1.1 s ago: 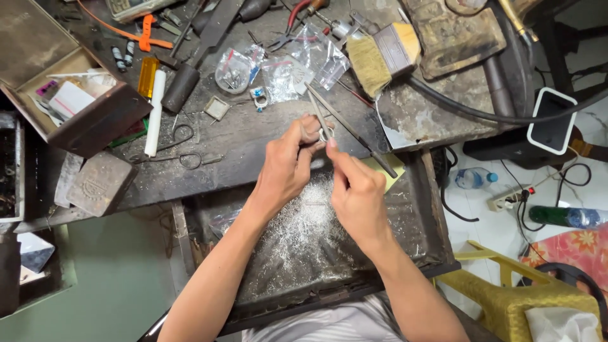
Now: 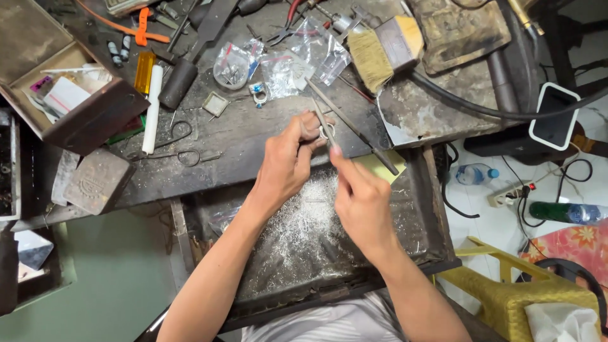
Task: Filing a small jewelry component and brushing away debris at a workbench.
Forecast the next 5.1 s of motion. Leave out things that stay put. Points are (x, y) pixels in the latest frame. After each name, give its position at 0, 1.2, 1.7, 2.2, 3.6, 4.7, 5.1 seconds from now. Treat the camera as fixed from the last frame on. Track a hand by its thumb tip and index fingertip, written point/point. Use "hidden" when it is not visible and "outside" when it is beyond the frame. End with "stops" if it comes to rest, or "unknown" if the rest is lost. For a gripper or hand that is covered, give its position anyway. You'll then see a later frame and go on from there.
slim steel hand file: (324, 124) (323, 118) (319, 117) (330, 150) (325, 129) (331, 156) (337, 130)
right hand: (344, 170)/(329, 159) (343, 168)/(329, 158) (339, 169)/(323, 157) (342, 196)/(335, 178) (342, 176)/(328, 164) (341, 203)/(336, 181) (354, 172)/(345, 150)

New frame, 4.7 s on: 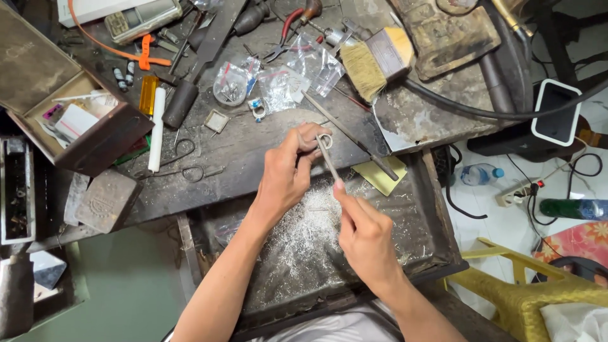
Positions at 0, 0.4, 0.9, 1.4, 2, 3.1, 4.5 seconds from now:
slim steel hand file: (329, 162) (333, 137) (321, 141) (329, 156) (319, 131) (328, 154) (321, 134)
left hand: (305, 153)/(311, 152) (316, 152)/(317, 154) stops
right hand: (342, 208)/(335, 187) (352, 177)/(342, 156) (344, 183)/(329, 169) (351, 198)/(336, 182) (338, 173)/(324, 158) (349, 198)/(335, 181) (343, 178)/(328, 160)

